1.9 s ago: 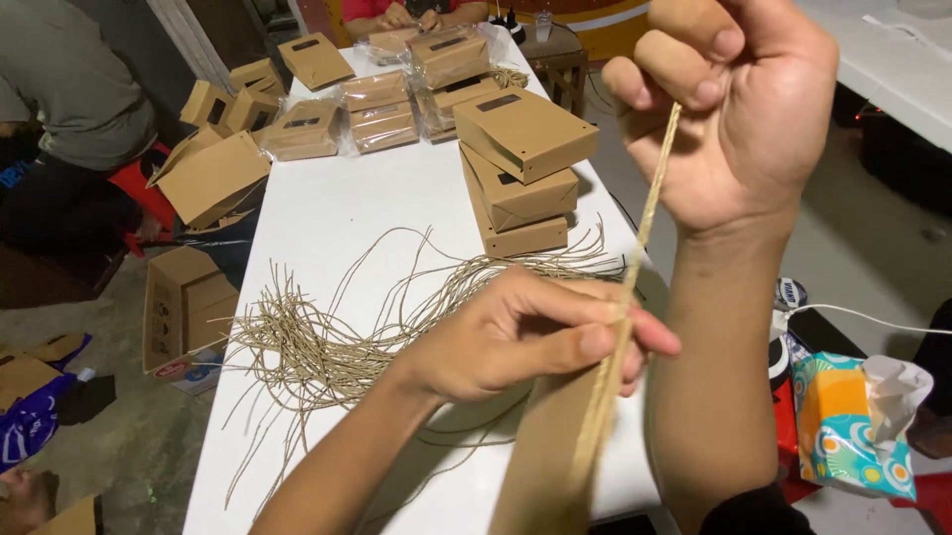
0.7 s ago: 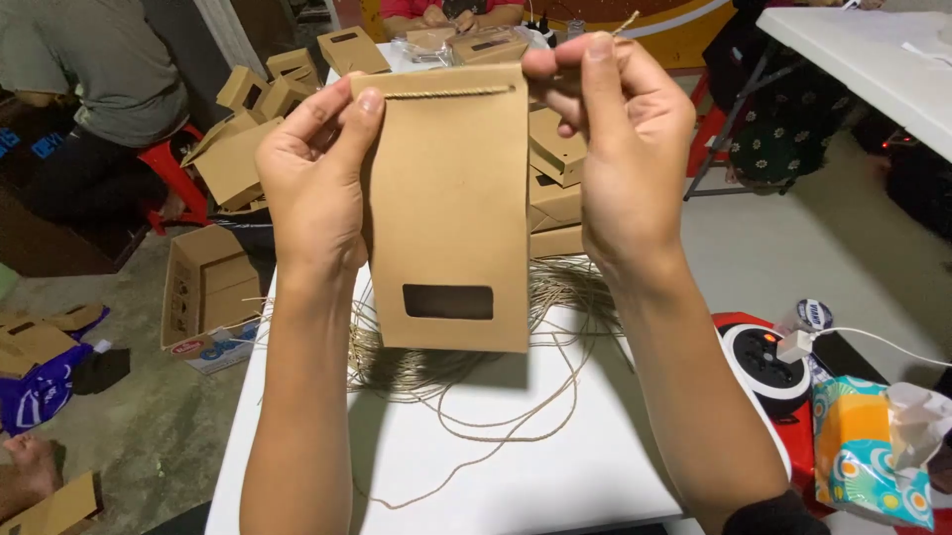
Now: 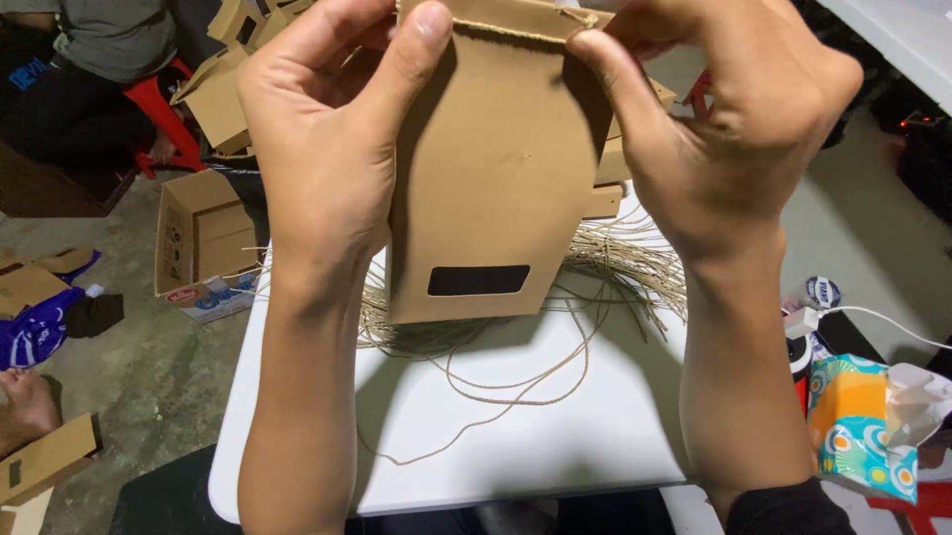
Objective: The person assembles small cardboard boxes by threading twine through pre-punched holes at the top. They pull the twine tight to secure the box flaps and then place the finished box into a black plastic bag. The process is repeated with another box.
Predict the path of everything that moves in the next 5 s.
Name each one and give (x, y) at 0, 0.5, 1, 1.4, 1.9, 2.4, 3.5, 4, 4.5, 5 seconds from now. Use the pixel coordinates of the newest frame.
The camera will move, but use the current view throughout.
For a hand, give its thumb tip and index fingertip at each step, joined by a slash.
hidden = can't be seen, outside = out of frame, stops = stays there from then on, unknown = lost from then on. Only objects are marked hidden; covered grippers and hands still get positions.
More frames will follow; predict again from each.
brown cardboard window box: (488, 171) (480, 177) (489, 183) (485, 182) (498, 194) (497, 205) (397, 177) (335, 128) (79, 485) outside
twine strand: (509, 33) (489, 22) (501, 28) (499, 26) (497, 38) (510, 53) (422, 38) (305, 176) (96, 422) outside
left hand: (437, 17)/(431, 1) (432, 14)/outside (450, 17)/(458, 21) (445, 15)/(452, 1) (452, 20)/(460, 14) (467, 33)/(462, 8) outside outside outside outside
right hand: (582, 7)/(597, 46) (557, 25)/outside (565, 14)/(559, 13) (568, 9)/(563, 24) (540, 30)/(544, 29) (556, 58)/(556, 65) (502, 80)/(513, 97) (555, 39)/(550, 46) (510, 235)/(511, 243) outside

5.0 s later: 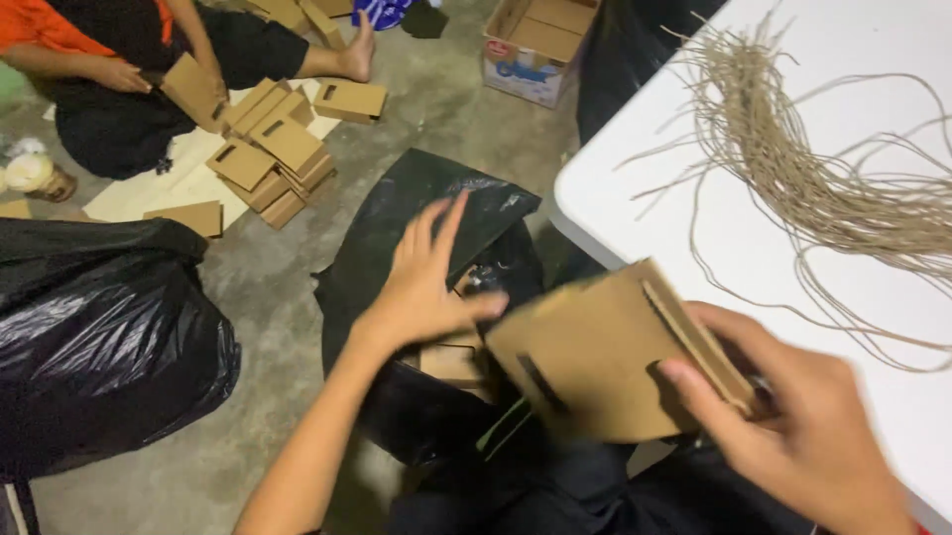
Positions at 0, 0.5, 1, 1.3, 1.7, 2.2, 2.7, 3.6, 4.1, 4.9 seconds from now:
brown cardboard window box: (610, 357) (451, 335) (415, 274) (449, 261) hidden hidden hidden hidden hidden hidden
black plastic bag: (424, 305) (433, 303) (438, 302) (457, 308) (488, 293) stops
left hand: (504, 306)/(464, 193) (317, 202)/(325, 190) (331, 232)/(344, 238) (406, 273)/(399, 257) (583, 202)/(595, 199) (674, 177)/(671, 176) (704, 273)/(720, 284) (807, 267)/(811, 183) (909, 207)/(948, 161) outside
right hand: (672, 377)/(675, 318) (502, 293)/(497, 276) (419, 321)/(430, 275) (460, 272)/(481, 234) (521, 326)/(507, 326) (643, 349)/(639, 329) (758, 323)/(804, 295) outside outside outside

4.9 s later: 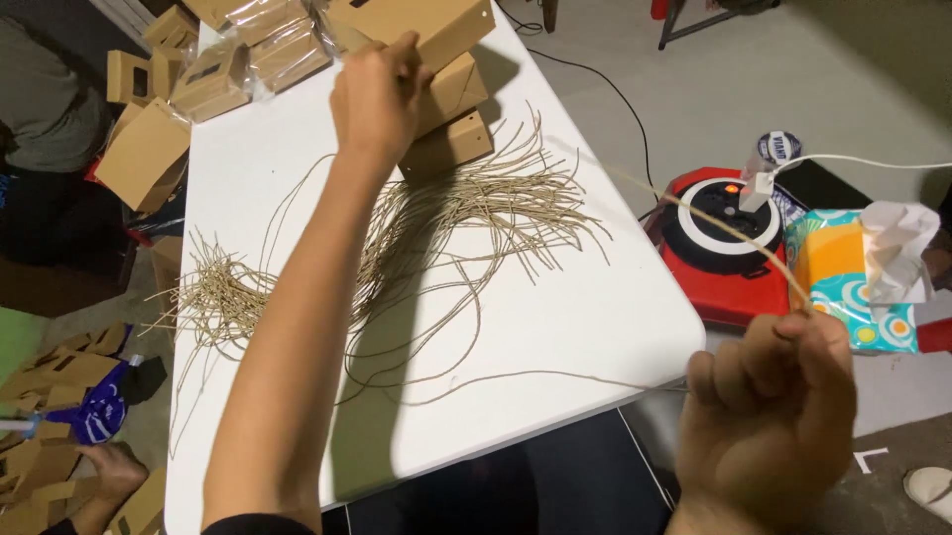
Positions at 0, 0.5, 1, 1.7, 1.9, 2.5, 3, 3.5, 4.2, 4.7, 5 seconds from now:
brown cardboard window box: (421, 24) (160, 170) outside outside outside outside outside outside outside outside outside
twine strand: (744, 241) (715, 272) (405, 525) (339, 464) (371, 460) (421, 450) (372, 460) (449, 453) (450, 440) (363, 514) outside
left hand: (426, 72)/(419, 67) (68, 242)/(46, 183) outside outside/(298, 518) outside/(318, 506) outside outside (330, 526)/(251, 465) outside/(307, 492) outside/(344, 511) outside/(369, 534)
right hand: (805, 331)/(789, 360) (611, 377)/(676, 306) outside outside/(405, 498) (379, 501)/(397, 491) (426, 512)/(418, 511) (362, 523)/(364, 526) outside outside (417, 503)/(394, 477) outside

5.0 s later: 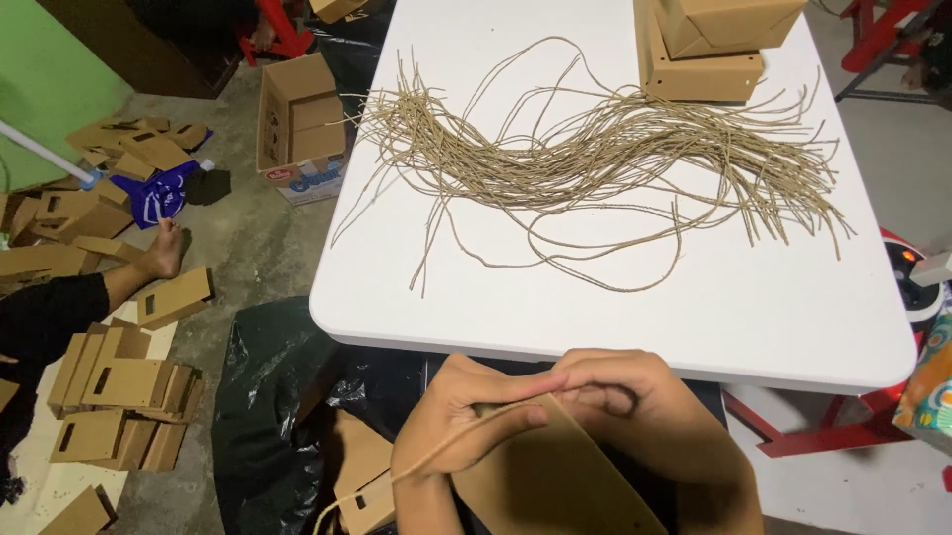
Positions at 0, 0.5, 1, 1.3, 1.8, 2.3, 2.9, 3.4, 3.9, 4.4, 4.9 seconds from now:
brown cardboard window box: (550, 479) (482, 454) (511, 436) (518, 435) (518, 423) (521, 428) (532, 426) (531, 425) (532, 402) (529, 397) (523, 397)
twine strand: (454, 441) (531, 345) (511, 321) (443, 329) (445, 347) (442, 370) (444, 372) (449, 370) (458, 364) (457, 373) (456, 376)
left hand: (545, 411)/(558, 373) (411, 364)/(413, 343) (464, 303)/(470, 272) (483, 304)/(493, 275) (495, 309)/(507, 280) (516, 316)/(533, 289) (510, 312)/(518, 284) (495, 316)/(497, 285) (477, 313)/(475, 278) (474, 303)/(471, 271) (476, 303)/(478, 273)
right hand: (557, 409)/(541, 405) (727, 325)/(718, 344) (601, 396)/(620, 359) (572, 347)/(563, 349) (565, 356)/(558, 362) (558, 360)/(561, 359) (587, 392)/(604, 341) (596, 386)/(601, 369) (598, 342)/(603, 334) (585, 326)/(596, 320) (579, 322)/(580, 310)

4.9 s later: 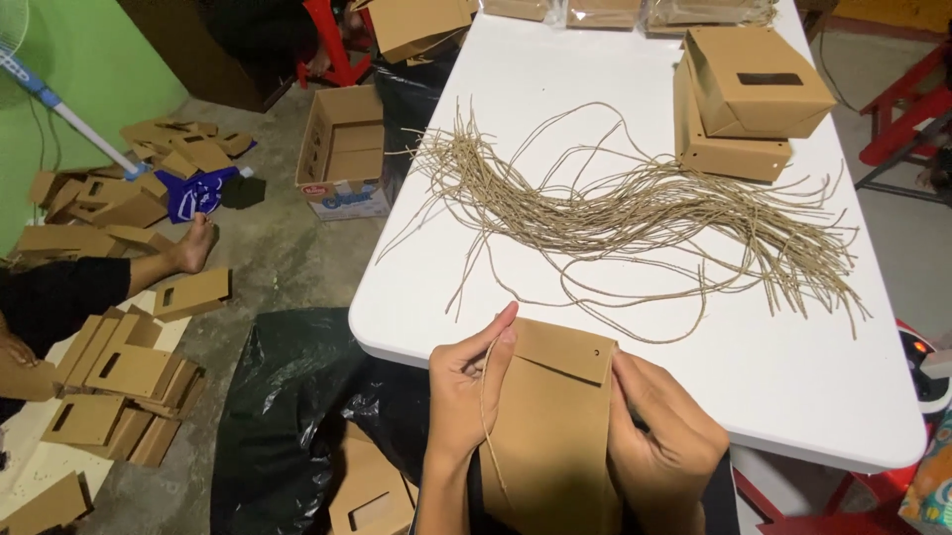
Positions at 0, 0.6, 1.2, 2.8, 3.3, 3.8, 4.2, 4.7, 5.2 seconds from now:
brown cardboard window box: (547, 431) (560, 426) (549, 416) (527, 387) (519, 387) (503, 405) (622, 437) (660, 410) (666, 395)
twine strand: (485, 401) (501, 403) (487, 388) (426, 385) (433, 431) (532, 437) (612, 366) (701, 384) (682, 347)
left hand: (511, 335)/(514, 307) (518, 336)/(519, 307) (506, 329)/(508, 302) (463, 319)/(437, 281) (449, 366)/(407, 342) (429, 341)/(417, 311) (529, 452)/(494, 433) (605, 455)/(611, 385) (575, 404)/(583, 355)
right hand: (610, 365)/(613, 353) (632, 348)/(623, 356) (658, 365)/(640, 373) unknown

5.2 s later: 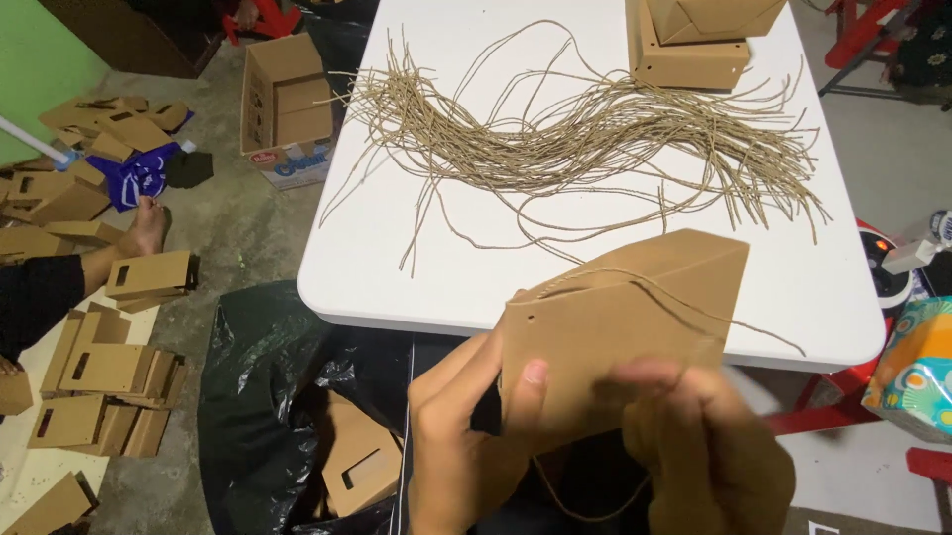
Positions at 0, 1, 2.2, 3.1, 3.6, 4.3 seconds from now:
brown cardboard window box: (625, 339) (663, 344) (669, 347) (653, 418) (584, 439) (515, 440)
twine strand: (640, 285) (648, 332) (646, 335) (641, 440) (690, 282) (616, 303)
left hand: (531, 361)/(538, 307) (575, 397)/(557, 322) (576, 395)/(563, 325) (590, 413)/(605, 362) (510, 367)/(526, 318) (482, 393)/(475, 307)
right hand: (679, 383)/(621, 373) (601, 401)/(589, 459) (606, 409)/(598, 467) (644, 350)/(654, 296) (882, 205)/(836, 233) (876, 305)/(796, 260)

